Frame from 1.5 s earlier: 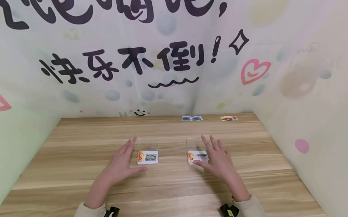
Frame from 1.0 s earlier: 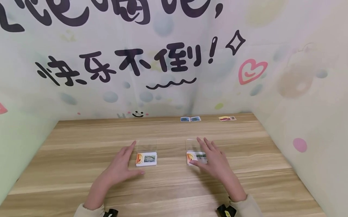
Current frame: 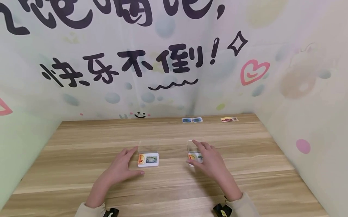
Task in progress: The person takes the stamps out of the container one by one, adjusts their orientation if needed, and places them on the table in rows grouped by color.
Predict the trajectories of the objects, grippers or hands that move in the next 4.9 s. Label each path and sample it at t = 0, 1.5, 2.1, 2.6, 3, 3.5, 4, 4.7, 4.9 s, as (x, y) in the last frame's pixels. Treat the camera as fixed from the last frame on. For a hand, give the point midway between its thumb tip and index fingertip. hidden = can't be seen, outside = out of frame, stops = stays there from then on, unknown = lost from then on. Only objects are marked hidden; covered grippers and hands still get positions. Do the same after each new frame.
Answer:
right hand: (189, 150) (180, 150) (178, 150) (175, 150) (172, 150) (169, 151) (166, 152) (162, 154) (161, 154)

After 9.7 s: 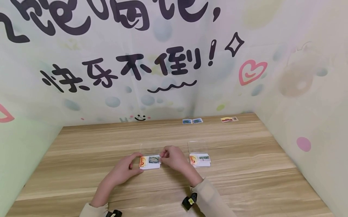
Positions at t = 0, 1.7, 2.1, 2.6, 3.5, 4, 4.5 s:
green postage stamp: (154, 160) (157, 157) (158, 155) (159, 154) (162, 152) (163, 151) (164, 150)
right hand: (160, 159) (161, 153) (163, 152) (164, 151) (166, 149) stops

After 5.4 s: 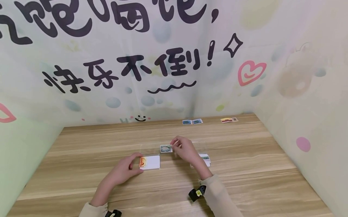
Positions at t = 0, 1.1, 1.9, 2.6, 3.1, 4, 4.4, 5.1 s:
green postage stamp: (166, 149) (168, 147) (169, 146) (171, 145) (172, 144) (174, 143) stops
right hand: (171, 146) (173, 144) (174, 144) (176, 143) (177, 142) (179, 141) stops

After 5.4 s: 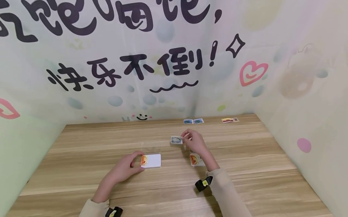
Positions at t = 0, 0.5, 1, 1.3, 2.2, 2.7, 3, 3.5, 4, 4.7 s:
green postage stamp: (177, 140) (177, 138) (177, 138) (178, 136) (179, 133) (180, 133) (179, 131) (179, 130) stops
right hand: (181, 138) (182, 136) (182, 135) (182, 134) (184, 131) (184, 131) (183, 130) (183, 128) (185, 127) (185, 125)

